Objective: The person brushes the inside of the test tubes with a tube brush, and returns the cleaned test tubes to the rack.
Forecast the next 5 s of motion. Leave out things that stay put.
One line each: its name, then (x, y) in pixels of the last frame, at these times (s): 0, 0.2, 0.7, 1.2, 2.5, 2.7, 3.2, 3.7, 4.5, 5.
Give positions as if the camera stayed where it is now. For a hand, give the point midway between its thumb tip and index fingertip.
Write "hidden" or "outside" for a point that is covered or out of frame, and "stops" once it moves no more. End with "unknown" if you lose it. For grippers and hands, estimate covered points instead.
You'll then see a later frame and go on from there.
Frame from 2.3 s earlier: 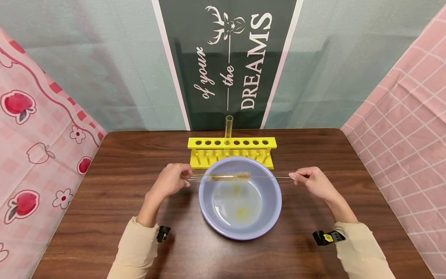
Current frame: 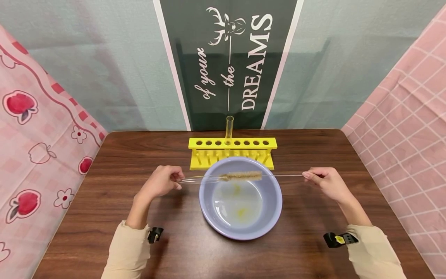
clear glass test tube: (201, 180) (202, 180) (201, 180) (202, 179) (217, 176) (225, 178) (231, 179) stops
wire tube brush with tan bristles: (266, 176) (268, 176) (269, 176) (267, 178) (246, 174) (240, 178) stops
left hand: (183, 186) (182, 185) (183, 185) (183, 186) (197, 181) (205, 182) (211, 183) (211, 183) (208, 180) (210, 178)
right hand: (311, 180) (314, 180) (315, 181) (312, 183) (288, 181) (282, 182) (272, 184) (271, 185) (270, 183) (273, 181)

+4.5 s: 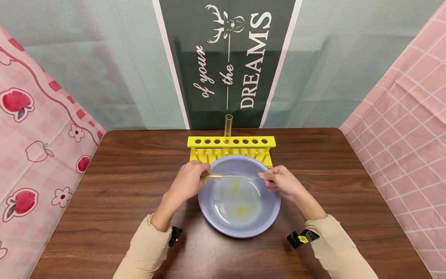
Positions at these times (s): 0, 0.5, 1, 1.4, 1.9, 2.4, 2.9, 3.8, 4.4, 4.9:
right hand: (268, 181) (272, 179) (271, 184) (271, 184) (273, 184) (278, 183) (274, 184) (277, 183) (281, 181) (282, 182)

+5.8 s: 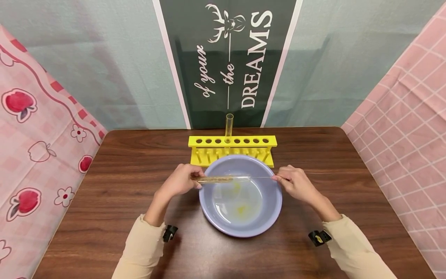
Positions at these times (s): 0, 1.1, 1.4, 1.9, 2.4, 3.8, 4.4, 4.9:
clear glass test tube: (222, 180) (219, 180) (216, 180) (216, 180) stops
wire tube brush with tan bristles: (238, 178) (243, 179) (241, 179) (244, 178) (244, 178) (249, 180) (250, 180) (253, 180)
left hand: (206, 185) (203, 186) (201, 187) (200, 187) (199, 186) stops
right hand: (281, 183) (291, 184) (288, 185) (288, 182) (290, 183) (293, 186) (293, 185) (302, 186)

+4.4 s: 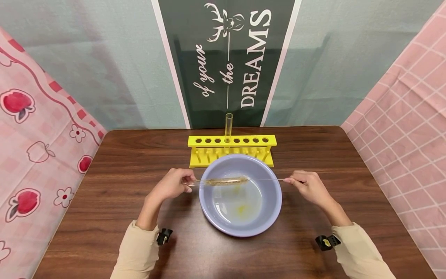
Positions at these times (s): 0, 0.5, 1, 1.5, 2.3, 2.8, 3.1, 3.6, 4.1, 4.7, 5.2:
clear glass test tube: (213, 182) (212, 182) (212, 182) (209, 182) (205, 183) (205, 183) (204, 183) (203, 184) (203, 183) (209, 183) (212, 181)
wire tube brush with tan bristles: (250, 180) (253, 180) (256, 180) (258, 179) (259, 179) (263, 181) (267, 181) (270, 182) (269, 182) (259, 181) (249, 179)
left hand: (195, 189) (196, 187) (195, 188) (193, 189) (187, 189) (187, 190) (186, 189) (185, 189) (184, 189) (191, 189) (196, 187)
right hand: (292, 185) (301, 185) (306, 183) (306, 184) (304, 186) (313, 186) (318, 187) (322, 187) (319, 189) (307, 188) (295, 186)

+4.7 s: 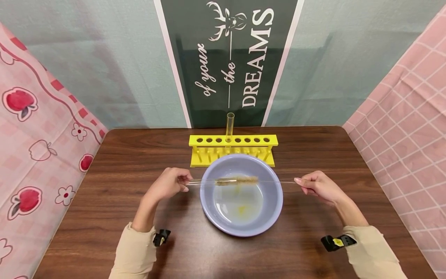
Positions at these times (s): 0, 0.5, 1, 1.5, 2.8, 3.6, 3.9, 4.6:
clear glass test tube: (210, 182) (214, 181) (224, 183) (230, 185) stops
wire tube brush with tan bristles: (260, 181) (250, 179) (240, 183) (237, 185) stops
left hand: (192, 189) (197, 186) (208, 189) (214, 189) (212, 186) (211, 190) (211, 190) (211, 186)
right hand: (308, 189) (296, 187) (284, 190) (277, 191) (276, 183) (272, 189) (269, 186) (277, 188)

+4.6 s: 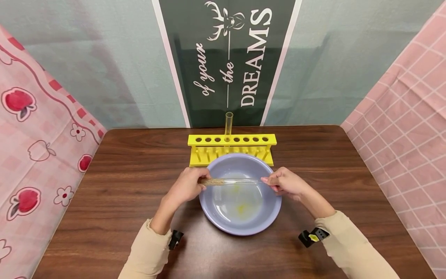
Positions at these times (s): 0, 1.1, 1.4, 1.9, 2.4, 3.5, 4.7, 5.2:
clear glass test tube: (228, 182) (228, 182) (228, 182) (229, 180) (229, 173) (229, 170) (228, 174) (228, 174)
wire tube brush with tan bristles: (234, 181) (235, 181) (235, 181) (237, 179) (235, 173) (236, 169) (237, 173) (237, 173)
left hand: (210, 186) (212, 187) (212, 187) (213, 185) (212, 179) (212, 175) (212, 179) (211, 180)
right hand: (276, 187) (274, 184) (277, 186) (281, 185) (278, 178) (281, 175) (279, 175) (283, 176)

